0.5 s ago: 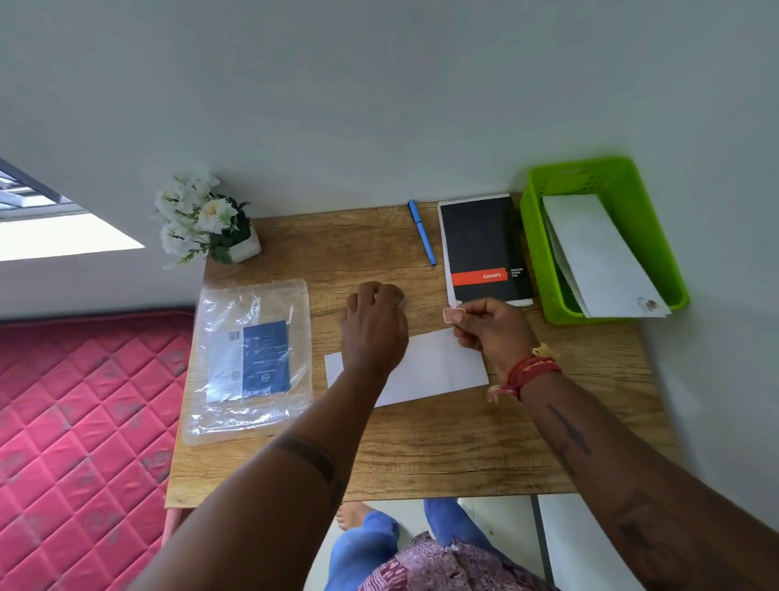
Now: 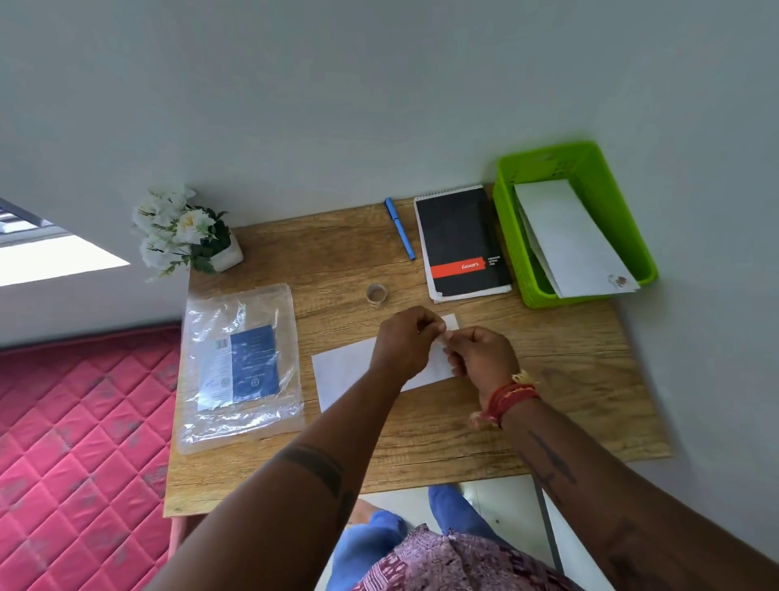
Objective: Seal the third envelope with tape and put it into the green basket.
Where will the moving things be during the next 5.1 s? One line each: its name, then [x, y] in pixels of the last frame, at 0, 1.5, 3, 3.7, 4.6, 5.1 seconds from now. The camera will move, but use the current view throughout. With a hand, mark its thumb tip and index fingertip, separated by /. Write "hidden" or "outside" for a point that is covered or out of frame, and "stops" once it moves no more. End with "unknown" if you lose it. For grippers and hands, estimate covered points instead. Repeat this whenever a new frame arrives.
left hand: [440, 323]/[441, 323] [450, 328]/[448, 341] [449, 330]/[432, 336] [435, 322]/[426, 336] [445, 329]/[435, 338] [441, 331]/[434, 338]
right hand: [448, 334]/[444, 342] [453, 318]/[452, 315] [445, 323]/[449, 307] [448, 333]/[465, 313] [452, 332]/[465, 313] [453, 321]/[470, 305]

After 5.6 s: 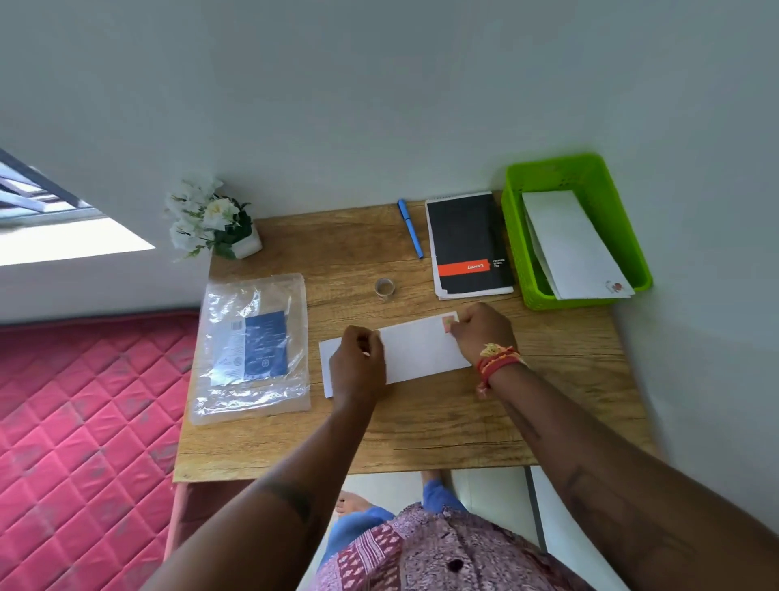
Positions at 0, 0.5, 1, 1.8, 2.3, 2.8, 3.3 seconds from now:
white envelope: [397, 353] [394, 358] [417, 330] [490, 271] [607, 269] [601, 244] [595, 235]
small piece of brown tape: [449, 323] [446, 325] [476, 290] [523, 185] [574, 233] [582, 205] [578, 193]
left hand: [374, 333]/[374, 337] [332, 354]/[313, 356] [338, 337]/[341, 338] [431, 322]/[432, 316] [611, 312]/[612, 327] [579, 273]/[572, 290] [575, 294]/[570, 312]
right hand: [449, 321]/[461, 325] [444, 322]/[454, 324] [475, 290]/[473, 291] [491, 294]/[492, 291] [640, 295]/[640, 314] [616, 281]/[620, 283] [611, 280]/[642, 273]

